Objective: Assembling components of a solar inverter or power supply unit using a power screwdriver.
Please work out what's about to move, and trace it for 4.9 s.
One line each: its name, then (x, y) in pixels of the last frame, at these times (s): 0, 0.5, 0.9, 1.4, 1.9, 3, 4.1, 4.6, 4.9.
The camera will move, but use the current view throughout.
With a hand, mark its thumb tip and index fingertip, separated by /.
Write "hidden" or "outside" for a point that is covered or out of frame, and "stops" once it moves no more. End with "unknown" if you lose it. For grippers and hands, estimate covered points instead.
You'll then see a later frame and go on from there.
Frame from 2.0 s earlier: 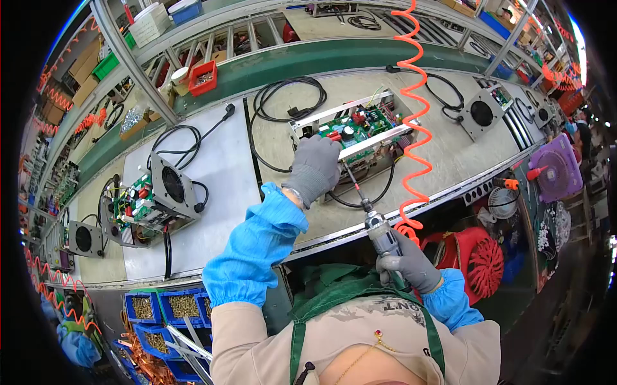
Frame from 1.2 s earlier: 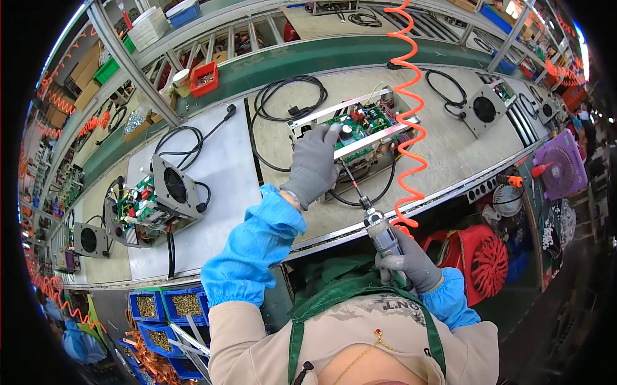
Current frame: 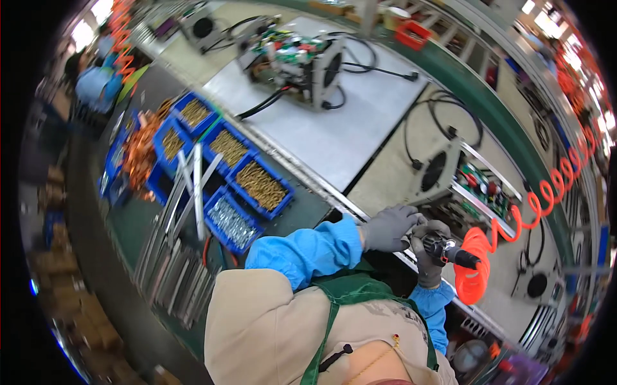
silver pneumatic screwdriver: (442, 250) (448, 235) (447, 235) (444, 234) (403, 208) (457, 234) (566, 264) (568, 246) (572, 247)
left hand: (408, 241)/(419, 220) (207, 197)/(207, 191) (222, 183)/(215, 178) (219, 180)/(215, 178) (238, 188)/(237, 181) (300, 221)/(300, 216) (492, 241)/(495, 234) (474, 169)/(468, 146) (456, 158)/(436, 146)
right hand: (410, 242)/(425, 225) (417, 233)/(433, 213) (416, 232)/(433, 211) (415, 229)/(428, 207) (372, 214)/(380, 185) (432, 235)/(445, 201) (564, 266)/(574, 241) (571, 249)/(575, 229) (574, 250)/(579, 231)

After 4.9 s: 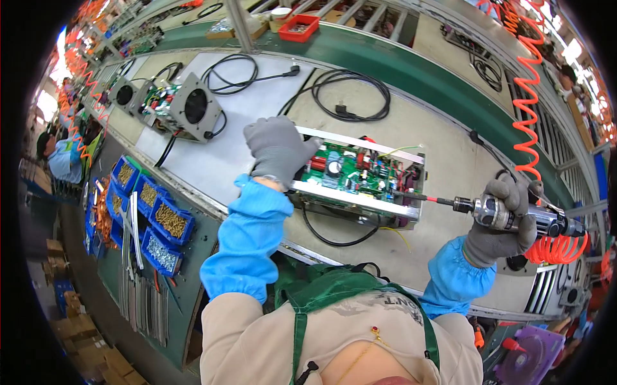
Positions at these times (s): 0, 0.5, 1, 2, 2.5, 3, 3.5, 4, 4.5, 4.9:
silver pneumatic screwdriver: (528, 218) (541, 220) (542, 199) (518, 134) (509, 122) (514, 119) (506, 112) (514, 117) (500, 102) (521, 107)
left hand: (315, 144)/(286, 140) (395, 153)/(394, 137) (403, 160)/(404, 157) (406, 161)/(408, 156) (411, 162)/(413, 157) (419, 163)/(423, 151) (417, 170)/(427, 160) (418, 170)/(426, 160) (415, 167)/(406, 161) (349, 240)/(355, 223)
right hand: (531, 222)/(539, 186) (542, 225)/(551, 196) (539, 194)/(551, 162) (474, 163)/(473, 114) (468, 136)/(467, 89) (481, 124)/(480, 89) (477, 123)/(475, 81) (486, 118)/(487, 85) (476, 114)/(462, 95) (500, 112)/(492, 89)

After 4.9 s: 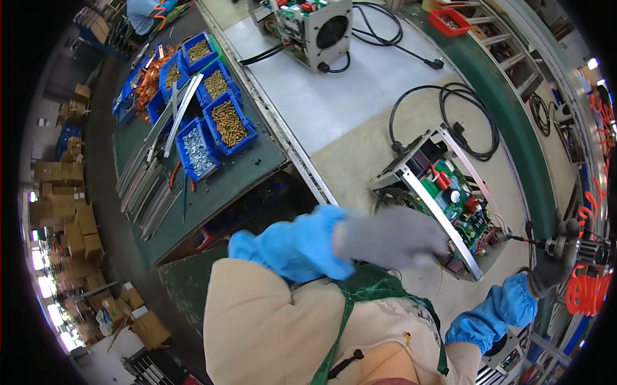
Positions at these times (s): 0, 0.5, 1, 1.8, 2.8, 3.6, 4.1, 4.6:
silver pneumatic screwdriver: (583, 250) (580, 324) (538, 368) (521, 373) (509, 377) (517, 364) (517, 355) (522, 361)
left hand: (424, 260)/(438, 249) (255, 157)/(255, 154) (239, 154)/(235, 148) (385, 211)/(397, 180) (450, 282)/(460, 271) (446, 285)/(453, 275) (443, 290)/(450, 283) (442, 265)/(441, 262)

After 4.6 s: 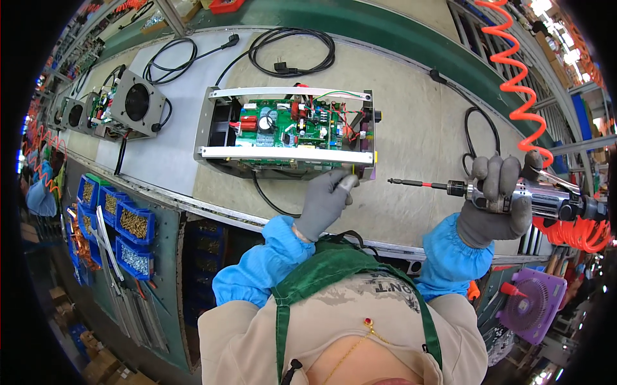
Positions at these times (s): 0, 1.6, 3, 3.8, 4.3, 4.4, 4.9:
silver pneumatic screwdriver: (532, 200) (397, 131) (405, 145) (549, 184) (526, 156) (527, 154) (509, 148)
left hand: (353, 183)/(355, 180) (357, 180)/(351, 178) (359, 153)/(361, 132) (356, 156)/(371, 153) (360, 156)/(372, 153) (362, 157)/(374, 153) (367, 156)/(379, 150)
right hand: (524, 201)/(535, 140) (397, 180)/(382, 147) (385, 190)/(379, 158) (527, 192)/(558, 106) (491, 155)/(521, 77) (491, 156)/(520, 77) (462, 138)/(491, 72)

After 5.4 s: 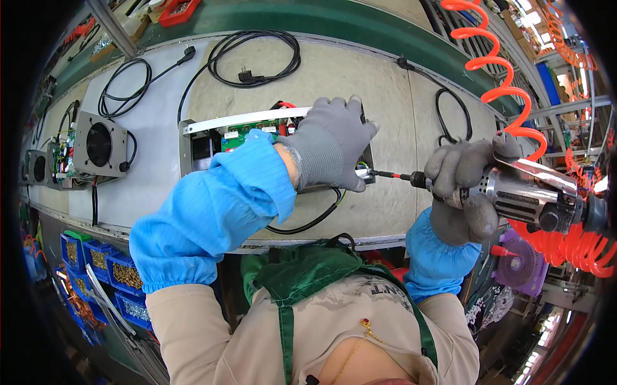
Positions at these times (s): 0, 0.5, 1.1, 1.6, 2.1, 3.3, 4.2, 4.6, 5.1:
silver pneumatic screwdriver: (513, 194) (511, 180) (515, 185) (509, 179) (507, 172) (504, 145) (511, 148) (510, 151) (497, 144)
open inverter chassis with green circuit board: (276, 151) (275, 152) (276, 152) (275, 153) (275, 153) (282, 148) (278, 151) (280, 149) (264, 166)
left hand: (357, 173)/(362, 127) (356, 176)/(363, 130) (358, 160)/(373, 134) (359, 174)/(370, 132) (361, 168)/(372, 133) (437, 190)/(448, 143) (359, 170)/(359, 164) (363, 159)/(361, 154) (315, 165)/(321, 152)
right hand: (466, 206)/(500, 119) (465, 176)/(491, 98) (476, 188)/(499, 113) (466, 180)/(490, 114) (465, 172)/(490, 99) (477, 146)/(495, 68) (470, 167)/(481, 73) (456, 187)/(461, 113) (462, 158)/(457, 76)

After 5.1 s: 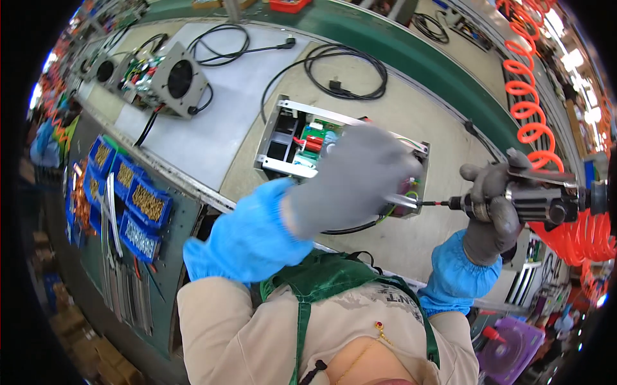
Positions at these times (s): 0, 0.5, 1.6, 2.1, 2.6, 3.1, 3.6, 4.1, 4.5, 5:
silver pneumatic screwdriver: (528, 203) (544, 207) (545, 166) (545, 183) (528, 174) (525, 184) (522, 192) (548, 219) (559, 218) (519, 93)
open inverter chassis with green circuit board: (339, 159) (347, 157) (343, 151) (343, 151) (343, 151) (343, 151) (343, 151) (342, 145) (325, 167) (329, 184)
left hand: (381, 177)/(390, 168) (306, 173)/(268, 144) (191, 203)/(182, 200) (184, 227)/(181, 224) (202, 192)/(203, 186) (328, 158)/(341, 146) (328, 159)/(341, 153) (379, 233)/(385, 206) (322, 245)/(336, 222) (329, 118)/(316, 91)
right hand: (500, 206)/(514, 143) (521, 221)/(539, 149) (594, 206)/(601, 168) (561, 190)/(560, 158) (551, 192)/(557, 150) (536, 206)/(539, 135) (540, 202)/(541, 131) (564, 237)/(575, 188) (566, 233)/(586, 176) (517, 101)/(511, 41)

